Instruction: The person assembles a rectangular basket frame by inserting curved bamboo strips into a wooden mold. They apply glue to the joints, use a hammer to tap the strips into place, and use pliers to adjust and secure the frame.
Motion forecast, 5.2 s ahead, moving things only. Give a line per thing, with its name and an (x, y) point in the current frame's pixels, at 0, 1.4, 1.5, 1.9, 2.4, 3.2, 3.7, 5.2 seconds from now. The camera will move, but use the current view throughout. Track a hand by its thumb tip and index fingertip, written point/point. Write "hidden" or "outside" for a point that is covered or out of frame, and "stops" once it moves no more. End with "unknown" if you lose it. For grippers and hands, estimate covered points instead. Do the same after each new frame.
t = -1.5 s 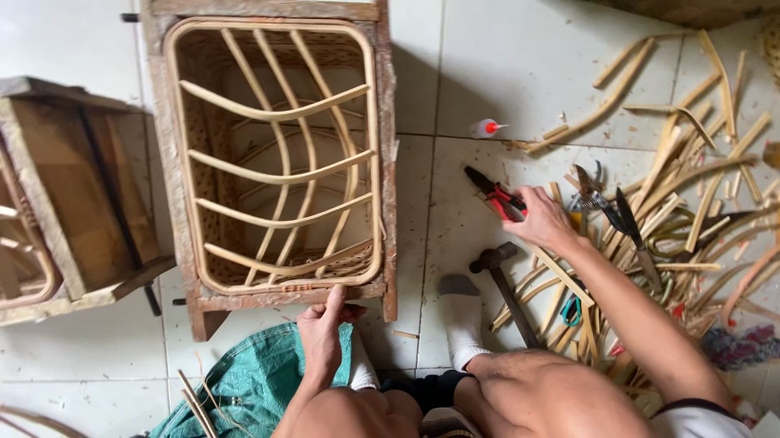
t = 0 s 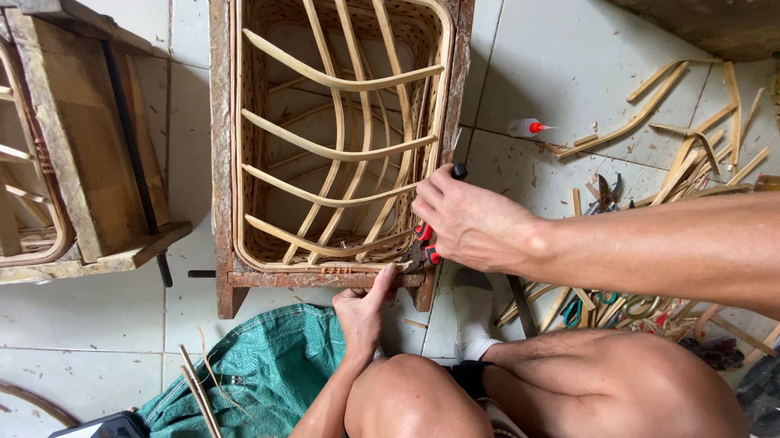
reddish-brown wooden mold with basket and thin bamboo strips: (339, 136) (316, 142) (316, 145) (344, 149) (343, 148) (348, 148) (345, 141) (360, 148)
red and black pliers: (425, 243) (509, 208) stops
hammer with dark handle: (520, 302) (520, 302) (512, 289) (517, 295) (510, 271) (497, 295) (488, 294) (514, 268)
left hand: (388, 272)/(391, 278) (368, 292)/(366, 266) (375, 296)/(370, 269) (395, 295)/(409, 270) (383, 296)/(385, 272) (374, 312)/(367, 290) (347, 299)/(340, 278) (327, 288)/(286, 267)
right hand: (453, 244)/(470, 212) (500, 249)/(513, 235) (496, 284)/(513, 270) (514, 306)/(521, 295) (509, 282)/(506, 266) (503, 306)/(504, 277) (497, 310)/(496, 280) (510, 282)/(521, 268)

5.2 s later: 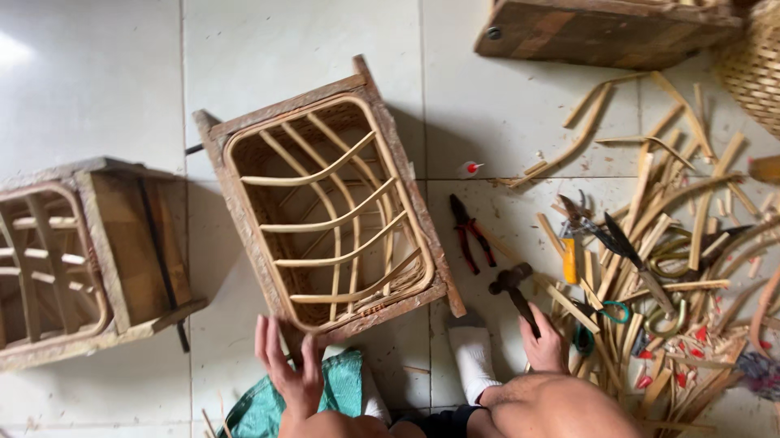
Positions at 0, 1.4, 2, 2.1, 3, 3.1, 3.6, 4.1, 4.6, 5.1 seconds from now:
reddish-brown wooden mold with basket and thin bamboo strips: (327, 213) (337, 219) (337, 220) (336, 220) (335, 219) (335, 219) (331, 218) (322, 218) (340, 207) (346, 202)
hammer with dark handle: (522, 302) (515, 307) (515, 307) (515, 307) (515, 307) (515, 307) (515, 307) (515, 307) (524, 297) (221, 204)
small glue bottle with red nozzle: (469, 168) (423, 179) (415, 176) (416, 178) (430, 218) (430, 219) (445, 255) (497, 190) (492, 183) (492, 183)
left hand: (314, 333)/(276, 317) (258, 212)/(249, 199) (258, 217)/(248, 204) (258, 217)/(248, 204) (257, 219)/(246, 205) (258, 219)/(247, 205) (254, 218)/(243, 205) (246, 230)/(239, 215) (267, 232)/(253, 210) (287, 252)/(272, 235)
right hand: (521, 317)/(529, 302) (425, 189)/(426, 186) (415, 173)/(426, 188) (417, 179)/(426, 191) (437, 219)/(438, 224) (437, 226)/(440, 232) (450, 257)/(451, 257) (486, 197)/(504, 176) (522, 304)/(532, 293) (285, 214)/(270, 191)

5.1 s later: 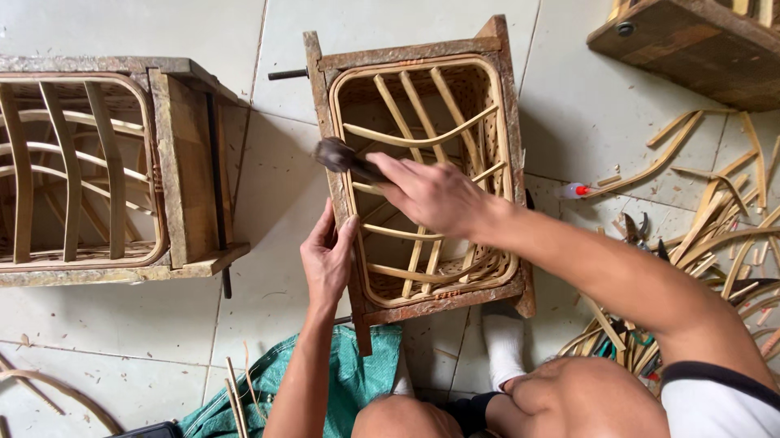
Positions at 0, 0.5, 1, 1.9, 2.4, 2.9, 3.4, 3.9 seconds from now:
reddish-brown wooden mold with basket and thin bamboo strips: (423, 180) (422, 178) (423, 181) (413, 176) (412, 177) (389, 192) (384, 226) (404, 226)
hammer with dark handle: (363, 168) (355, 154) (340, 98) (367, 191) (580, 287) (567, 315) (563, 304) (563, 304)
small glue bottle with red nozzle: (575, 191) (575, 191) (575, 191) (575, 191) (575, 191) (575, 191) (561, 182) (326, 124)
left hand: (352, 220)/(333, 197) (352, 221)/(335, 198) (360, 270)/(336, 244) (352, 277)/(336, 253) (393, 326)/(379, 298) (360, 325)/(355, 310) (323, 336)/(311, 313) (318, 214)/(300, 189)
right hand: (382, 184)/(370, 154) (373, 175)/(362, 143) (355, 123)/(355, 119) (362, 199)/(351, 167) (559, 299)/(569, 285) (544, 314)/(555, 300) (542, 179)/(555, 168) (332, 110)/(313, 112)

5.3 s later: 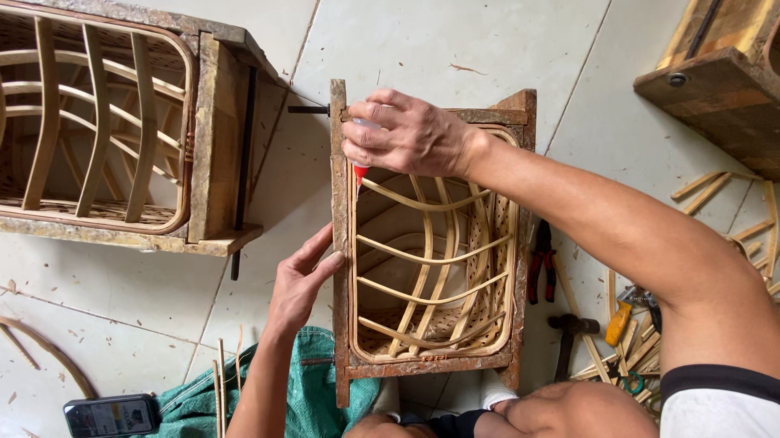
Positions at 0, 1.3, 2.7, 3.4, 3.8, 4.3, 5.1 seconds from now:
reddish-brown wooden mold with basket and thin bamboo strips: (433, 241) (436, 236) (437, 233) (427, 253) (427, 253) (431, 257) (436, 260)
pale wooden mold with basket and wide dark bamboo strips: (116, 124) (116, 124) (116, 124) (116, 124) (116, 124) (75, 127) outside
small glue bottle with red nozzle: (363, 148) (372, 193) (352, 240) (622, 269) (613, 260) stops
left hand: (340, 258)/(333, 225) (337, 297)/(334, 265) (345, 293)/(340, 256) (157, 321)/(172, 304) (31, 284)/(32, 282) (67, 180)/(12, 227) (380, 153)/(379, 110)
right hand: (359, 147)/(350, 142) (368, 180)/(365, 173) (350, 210)/(336, 206) (575, 249)/(592, 242) (553, 300)/(570, 288) (503, 376)/(503, 347) (525, 369)/(524, 348)

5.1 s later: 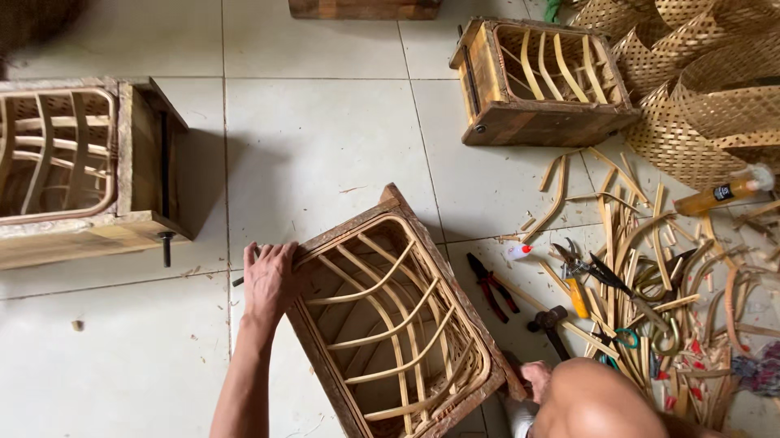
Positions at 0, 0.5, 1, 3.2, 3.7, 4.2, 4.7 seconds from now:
reddish-brown wooden mold with basket and thin bamboo strips: (392, 322) (313, 316) (282, 350) (202, 356) stops
wooden mold with basket and yellowish bamboo strips: (545, 80) (545, 80) (545, 80) hidden (431, 179) (405, 200) (410, 195)
left hand: (310, 270)/(294, 242) (195, 348)/(180, 360) outside outside outside outside (395, 389)/(381, 383)
right hand: (528, 373)/(517, 357) (440, 283)/(442, 263) (395, 335)/(381, 320) unknown

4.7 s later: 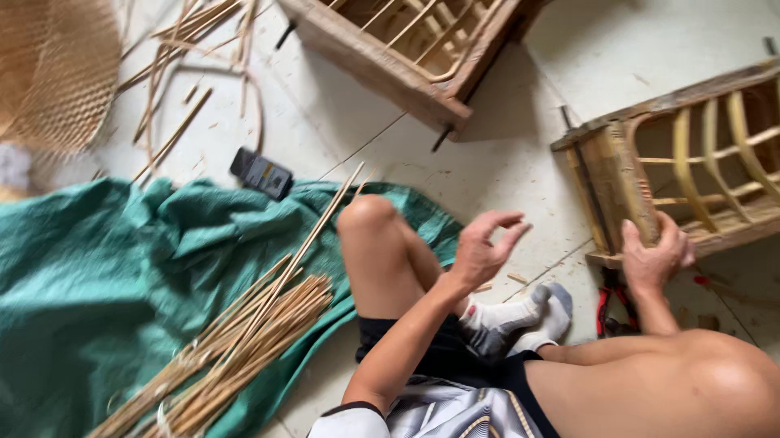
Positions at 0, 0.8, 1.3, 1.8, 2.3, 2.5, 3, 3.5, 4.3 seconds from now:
wooden mold with basket and yellowish bamboo strips: (689, 164) (744, 192) (668, 210) (655, 201) (655, 201) (655, 201) (655, 201) (665, 193) (641, 191)
hammer with dark handle: (626, 354) (626, 354) (614, 390) (599, 406) (721, 388) (732, 399) (720, 414) (591, 333) (542, 217)
left hand: (517, 227)/(514, 214) (571, 235)/(587, 209) (510, 272)/(518, 246) (488, 237)/(488, 224) (500, 341)/(493, 342) (519, 334)/(509, 343) (497, 293)/(501, 283) (532, 264)/(557, 244) (477, 193)/(490, 193)
right hand: (621, 223)/(654, 215) (595, 272)/(622, 265) (600, 377)/(620, 380) (583, 414)/(585, 417) outside outside/(656, 426) (624, 429)/(641, 424) (592, 359)/(602, 348) (551, 246)/(556, 222)

